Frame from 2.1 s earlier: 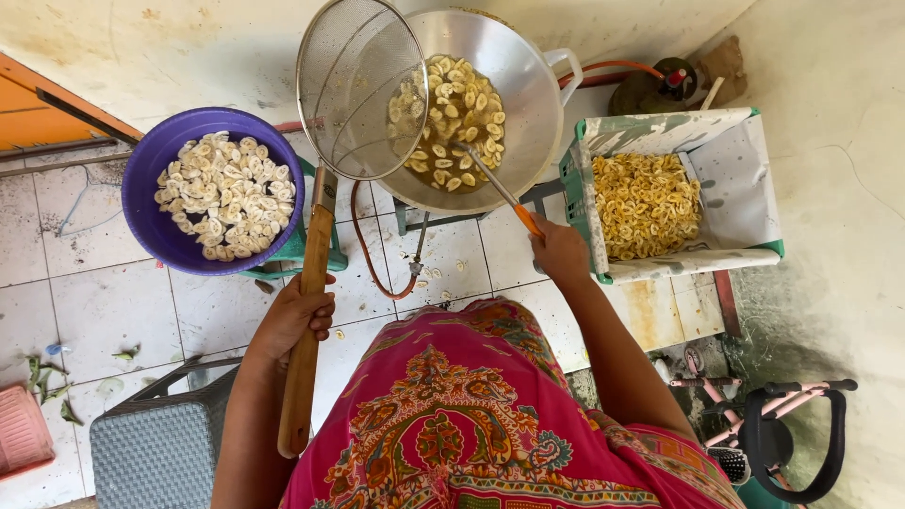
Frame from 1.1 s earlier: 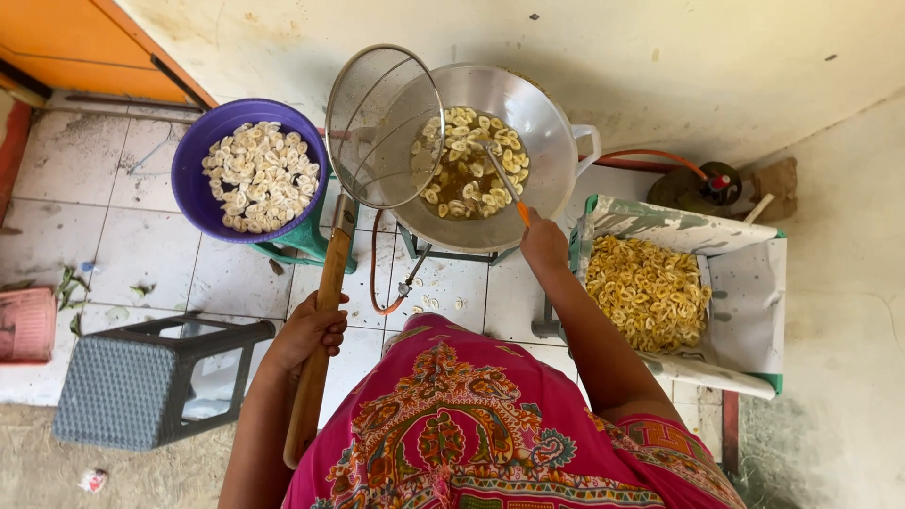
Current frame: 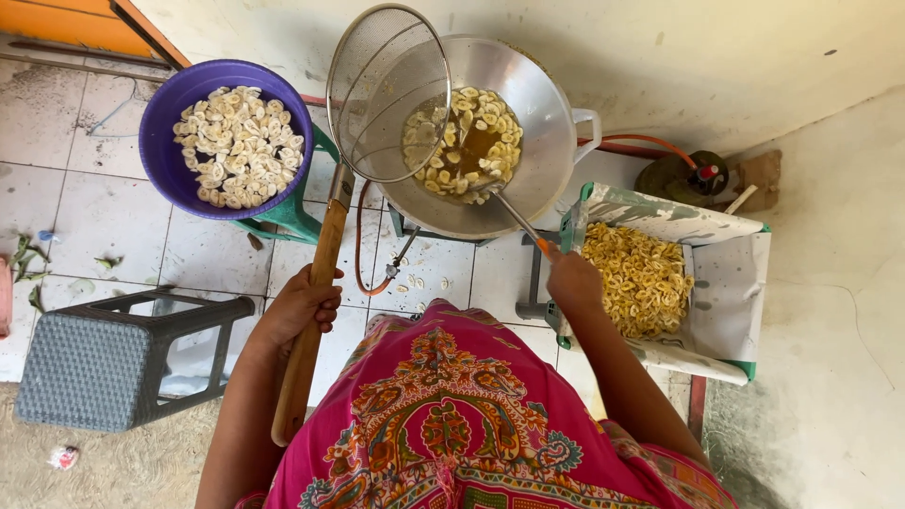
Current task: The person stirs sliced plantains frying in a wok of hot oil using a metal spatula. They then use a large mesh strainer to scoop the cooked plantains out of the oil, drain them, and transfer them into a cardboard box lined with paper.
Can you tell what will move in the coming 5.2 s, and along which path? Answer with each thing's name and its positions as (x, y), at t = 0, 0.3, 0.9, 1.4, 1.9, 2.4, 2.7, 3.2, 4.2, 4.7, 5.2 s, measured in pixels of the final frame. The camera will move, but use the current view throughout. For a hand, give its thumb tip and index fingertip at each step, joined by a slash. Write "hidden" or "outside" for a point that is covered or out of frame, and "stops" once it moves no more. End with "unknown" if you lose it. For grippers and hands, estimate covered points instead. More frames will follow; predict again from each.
mesh strainer with wooden handle: (345, 170) (345, 166) (339, 169) (335, 165) (319, 173) (302, 184) (305, 180) (319, 177) (310, 173) (321, 164) (333, 162)
metal spatula with orange handle: (522, 222) (511, 201) (524, 228) (506, 207) (503, 168) (459, 162) (469, 208) (502, 239) (507, 156) (532, 203) (521, 201)
batch of yellow plantain slices: (464, 143) (472, 150) (461, 145) (466, 146) (454, 147) (458, 151) (447, 158) (451, 150) (463, 150) (458, 144) (465, 149)
left hand: (344, 290)/(341, 277) (339, 290)/(339, 276) (336, 290)/(335, 276) (328, 290)/(328, 276) (318, 305)/(319, 288) (303, 316)/(306, 298) (303, 311)/(304, 292) (313, 298)/(316, 283) (312, 296)/(313, 280) (319, 285)/(320, 269) (326, 281)/(328, 266)
right hand: (555, 266)/(553, 244) (541, 255)/(543, 233) (562, 276)/(560, 255) (530, 263)/(534, 241) (517, 218)/(524, 198) (473, 205)/(478, 182) (498, 248)/(498, 225) (536, 286)/(532, 263) (518, 198)/(527, 180) (574, 250)/(568, 227) (548, 250)/(548, 229)

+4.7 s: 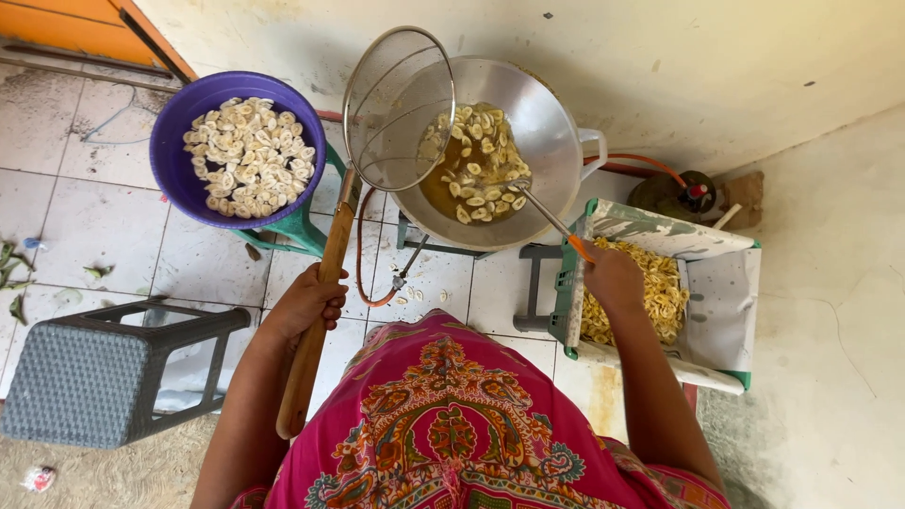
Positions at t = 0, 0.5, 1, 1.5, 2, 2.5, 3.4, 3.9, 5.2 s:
mesh strainer with wooden handle: (352, 175) (365, 173) (347, 178) (348, 181) (345, 181) (350, 176) (360, 187) (377, 182) (355, 180)
metal spatula with orange handle: (549, 216) (535, 214) (497, 210) (498, 205) (495, 221) (508, 205) (501, 204) (559, 245) (492, 199)
batch of yellow plantain slices: (478, 158) (482, 164) (474, 167) (476, 163) (474, 168) (479, 161) (489, 170) (496, 164) (486, 160)
left hand: (348, 293)/(346, 277) (355, 289)/(354, 275) (345, 299)/(343, 284) (344, 302)/(343, 286) (347, 303)/(346, 286) (348, 299)/(347, 283) (372, 313)/(367, 298) (383, 299)/(377, 287) (358, 302)/(354, 287)
right hand: (590, 262)/(583, 239) (562, 262)/(561, 241) (519, 258)/(519, 237) (518, 253)/(519, 233) (526, 269)/(524, 248) (525, 253)/(527, 235) (521, 248)/(522, 230) (608, 289)/(598, 267) (515, 243)/(518, 228)

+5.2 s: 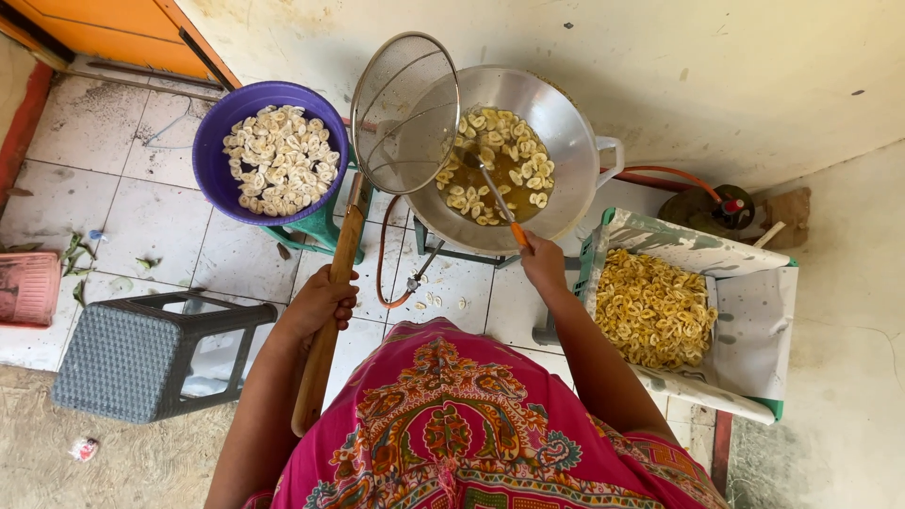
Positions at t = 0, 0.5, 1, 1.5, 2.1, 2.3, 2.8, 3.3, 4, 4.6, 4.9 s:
mesh strainer with wooden handle: (361, 177) (369, 176) (370, 176) (367, 175) (369, 178) (368, 178) (364, 177) (367, 182) (370, 158) (409, 168) (425, 184)
metal spatula with orange handle: (501, 202) (555, 191) (560, 197) (541, 217) (529, 196) (511, 193) (508, 240) (541, 218) (531, 226) (527, 239) (527, 235)
left hand: (357, 293)/(356, 279) (359, 291)/(359, 278) (360, 288)/(360, 276) (358, 285)/(359, 274) (358, 288)/(357, 277) (357, 289)/(358, 277) (357, 288)/(355, 276) (356, 293)/(356, 281) (360, 261)/(355, 251) (403, 247)/(384, 245) (413, 263)/(403, 267)
right hand: (522, 246)/(526, 232) (568, 231)/(575, 220) (576, 239)/(581, 232) (562, 255)/(563, 251) (543, 226)/(545, 224) (526, 232)/(531, 219) (542, 281)/(537, 260) (563, 266)/(565, 245) (559, 279)/(561, 259) (554, 291)/(556, 272) (555, 292)/(557, 272)

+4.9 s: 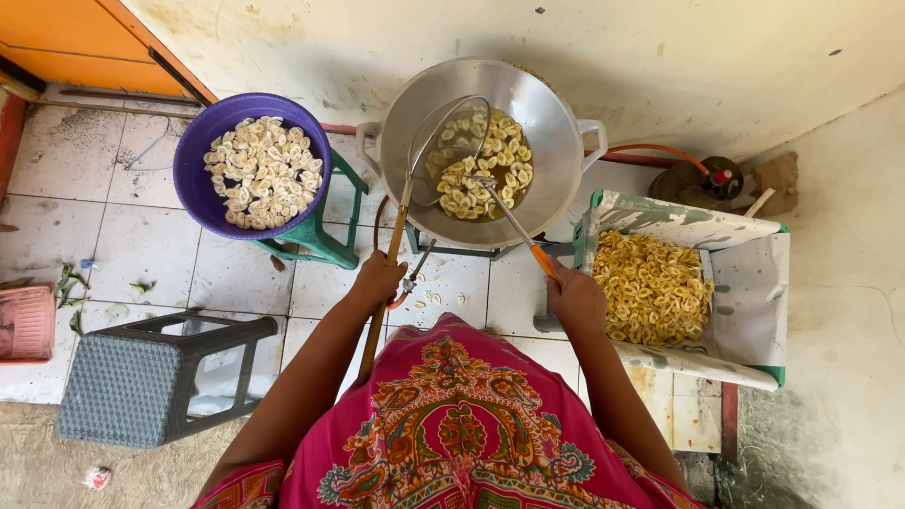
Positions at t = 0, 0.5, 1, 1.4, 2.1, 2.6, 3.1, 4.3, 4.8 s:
mesh strainer with wooden handle: (409, 182) (402, 168) (384, 154) (389, 159) (389, 164) (366, 173) (355, 171) (349, 166) (362, 169)
metal spatula with orange handle: (516, 225) (494, 194) (513, 234) (509, 208) (511, 238) (501, 180) (496, 195) (517, 163) (486, 210)
left hand: (404, 263)/(395, 268) (396, 264)/(381, 261) (382, 260)/(363, 257) (385, 260)/(366, 256) (385, 264)/(367, 260) (360, 280)/(354, 271) (348, 277)/(345, 269) (337, 276)/(334, 264) (360, 282)/(356, 270)
right hand: (549, 279)/(549, 259) (519, 250)/(520, 231) (549, 281)/(546, 264) (532, 259)/(536, 241) (542, 285)/(540, 268) (518, 229)/(522, 213) (516, 241)/(519, 223) (522, 207)/(531, 192) (510, 255)/(511, 236)

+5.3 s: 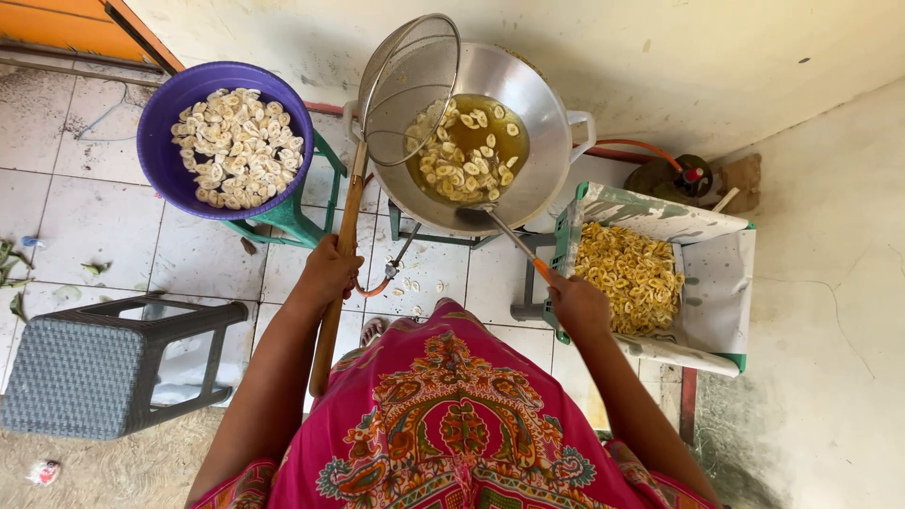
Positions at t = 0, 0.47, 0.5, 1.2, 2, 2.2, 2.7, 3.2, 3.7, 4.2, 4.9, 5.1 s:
mesh strainer with wooden handle: (362, 147) (355, 148) (355, 147) (346, 153) (352, 149) (350, 149) (338, 146) (345, 135) (351, 141) (344, 131) (361, 116) (374, 102)
metal spatula with orange handle: (518, 240) (470, 194) (470, 191) (475, 175) (513, 217) (503, 197) (493, 211) (498, 227) (502, 175) (462, 178) (529, 199) (537, 205)
left hand: (357, 262)/(354, 250) (350, 263)/(347, 251) (349, 264)/(346, 251) (339, 274)/(339, 257) (346, 261)/(342, 250) (343, 262)/(339, 249) (334, 262)/(330, 250) (334, 250)/(329, 237) (340, 250)/(330, 240) (336, 238)/(322, 232) (351, 163)/(336, 164) (362, 141)/(348, 149)
right hand: (551, 290)/(546, 273) (493, 242)/(495, 224) (493, 238)/(494, 220) (492, 213)/(495, 196) (543, 268)/(543, 250) (524, 250)/(526, 231) (520, 256)/(518, 239) (527, 275)/(525, 257) (519, 225)/(525, 206) (495, 227)/(485, 206) (549, 253)/(551, 235) (557, 263)/(559, 246)

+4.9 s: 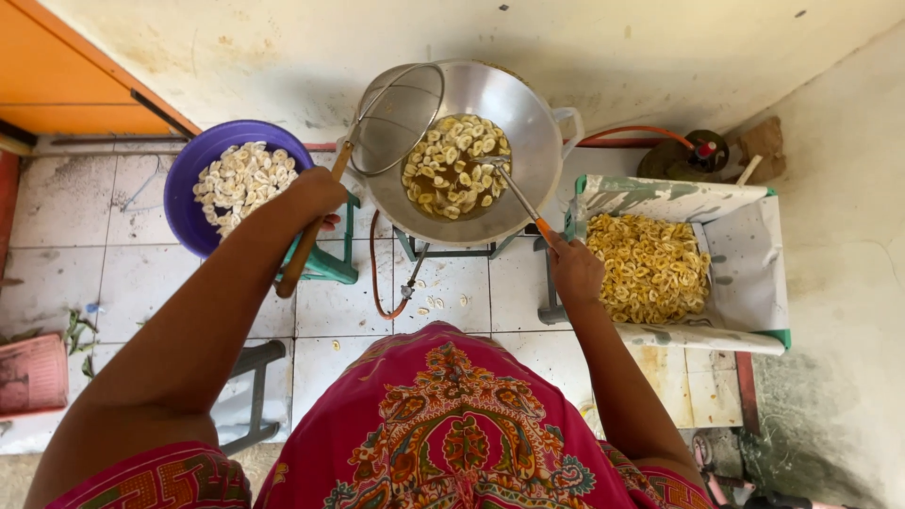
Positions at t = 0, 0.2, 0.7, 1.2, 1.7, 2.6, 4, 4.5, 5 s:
mesh strainer with wooden handle: (346, 148) (354, 134) (403, 116) (411, 179) (443, 207) (441, 200) (421, 197) stops
metal spatula with orange handle: (523, 201) (532, 205) (543, 203) (555, 185) (522, 157) (482, 143) (496, 153) (484, 153) (474, 180)
batch of yellow plantain slices: (457, 164) (466, 162) (472, 164) (485, 166) (467, 152) (452, 148) (448, 153) (443, 154) (444, 160)
left hand: (343, 193)/(331, 196) (347, 172)/(337, 181) (400, 172)/(387, 181) (405, 195)/(403, 197) (446, 221)/(449, 226) (440, 227)/(443, 230) (420, 206)/(427, 215) (413, 215)/(430, 226) (413, 215)/(432, 228)
right hand: (552, 251)/(551, 233) (560, 260)/(560, 242) (569, 259)/(572, 242) (569, 236)/(573, 221) (540, 206)/(538, 186) (503, 179)/(500, 164) (514, 190)/(519, 178) (508, 192)/(510, 177) (500, 217)/(500, 203)

